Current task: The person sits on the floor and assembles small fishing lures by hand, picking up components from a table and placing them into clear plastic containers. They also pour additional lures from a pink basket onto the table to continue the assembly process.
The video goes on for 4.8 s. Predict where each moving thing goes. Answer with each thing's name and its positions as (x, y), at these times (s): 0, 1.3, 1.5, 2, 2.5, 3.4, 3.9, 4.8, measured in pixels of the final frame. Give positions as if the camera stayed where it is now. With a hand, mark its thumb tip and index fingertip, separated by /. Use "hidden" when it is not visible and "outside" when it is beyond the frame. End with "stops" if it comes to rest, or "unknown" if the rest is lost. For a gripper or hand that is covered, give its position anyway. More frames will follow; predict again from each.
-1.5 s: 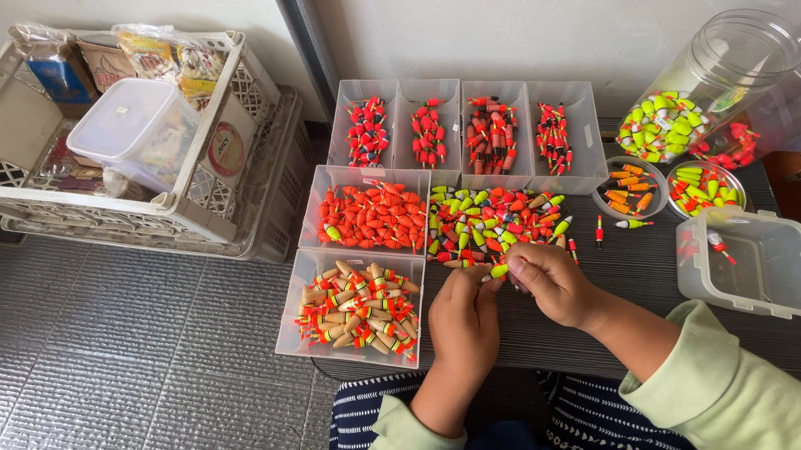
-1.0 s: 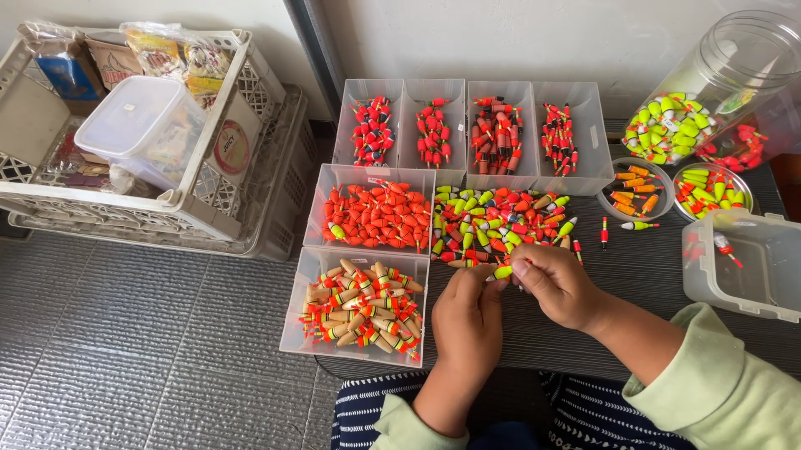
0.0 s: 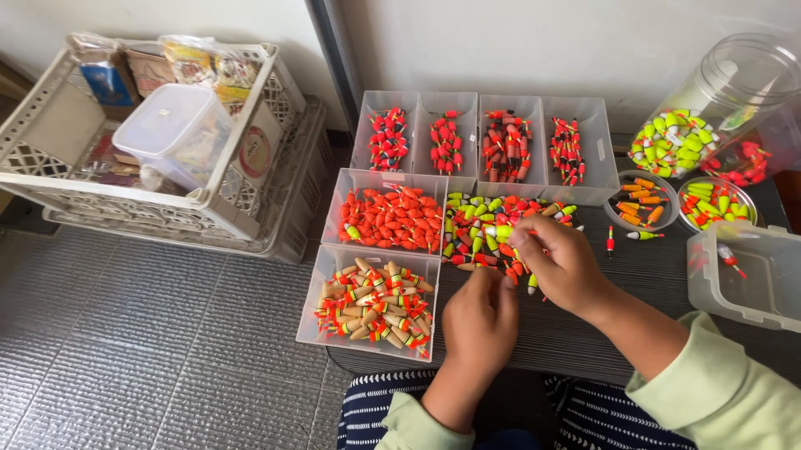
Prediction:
yellow-green and white fishing float: (502, 231) (413, 216) (413, 216) (413, 216) (413, 216) (413, 216) (413, 216) (404, 211)
yellow-green and white fishing float: hidden hidden (530, 265) (528, 267) (529, 273) (523, 273) (536, 276) (342, 312)
left hand: (508, 283)/(501, 289) (527, 276)/(520, 280) (518, 270)/(512, 276) (512, 268)/(511, 283) (517, 270)/(512, 285) (507, 267)/(506, 282) (524, 272)/(514, 291) (322, 328)/(347, 331)
right hand: (518, 236)/(511, 241) (536, 267)/(530, 260) (536, 270)/(535, 252) (535, 266)/(529, 259) (537, 269)/(530, 270) (532, 273)/(526, 274) (547, 267)/(534, 270) (405, 219)/(414, 213)

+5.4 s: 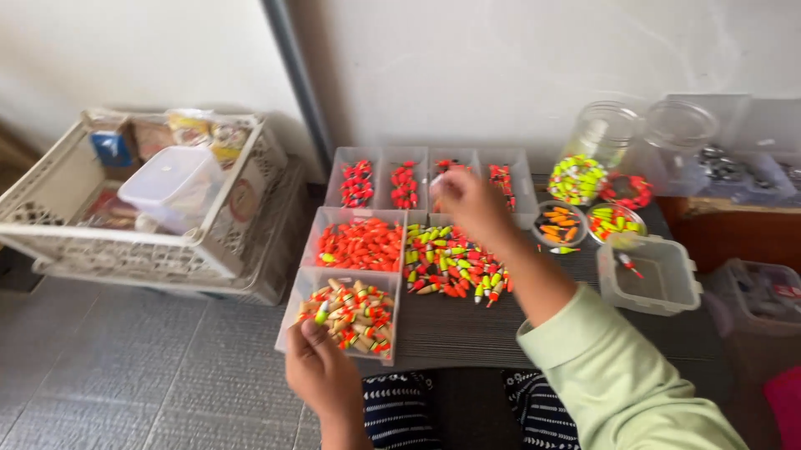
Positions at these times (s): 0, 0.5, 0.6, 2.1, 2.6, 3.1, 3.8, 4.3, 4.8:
yellow-green and white fishing float: (322, 314) (388, 303) (406, 302) hidden hidden hidden hidden hidden hidden
yellow-green and white fishing float: (327, 257) (327, 257) (327, 257) hidden hidden hidden (467, 262) stops
left hand: (306, 324)/(326, 333) (378, 315)/(382, 316) (395, 314)/(396, 313) (315, 257)/(324, 259) (318, 258)/(329, 261) (382, 270)/(395, 272) (472, 265)/(468, 256) (469, 267)/(464, 258) (462, 264)/(459, 259)
right hand: (438, 187)/(441, 189) (531, 168)/(534, 146) (473, 250)/(463, 222) (611, 117)/(617, 109) (580, 162)/(580, 148) (498, 255)/(486, 219) (485, 253)/(484, 271) (486, 254)/(481, 273) (483, 254)/(477, 273)

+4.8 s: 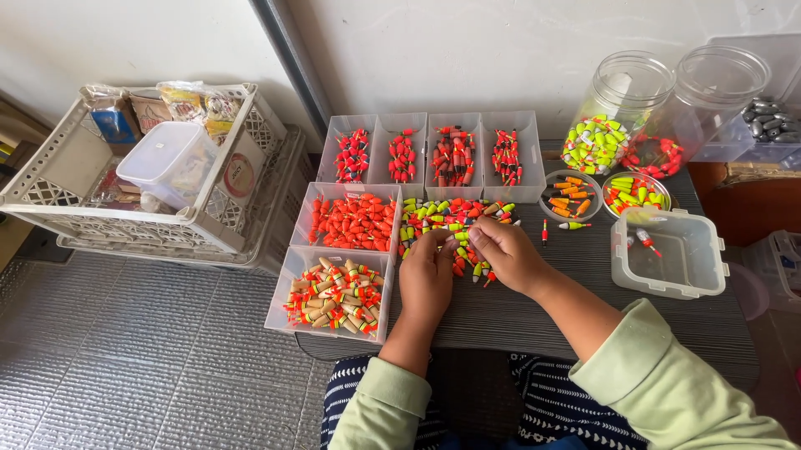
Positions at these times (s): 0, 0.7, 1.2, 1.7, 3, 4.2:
yellow-green fishing float: hidden hidden hidden hidden (510, 228) (477, 240)
left hand: (452, 240)/(450, 234) (459, 241)/(451, 231) (454, 239)/(447, 224) (458, 242)/(456, 234) (447, 242)/(450, 228) (464, 248)/(465, 242)
right hand: (476, 229)/(470, 249) (476, 228)/(473, 249) (474, 228)/(471, 248) (474, 229)/(470, 247) (518, 234)/(514, 222) (483, 236)/(488, 247)

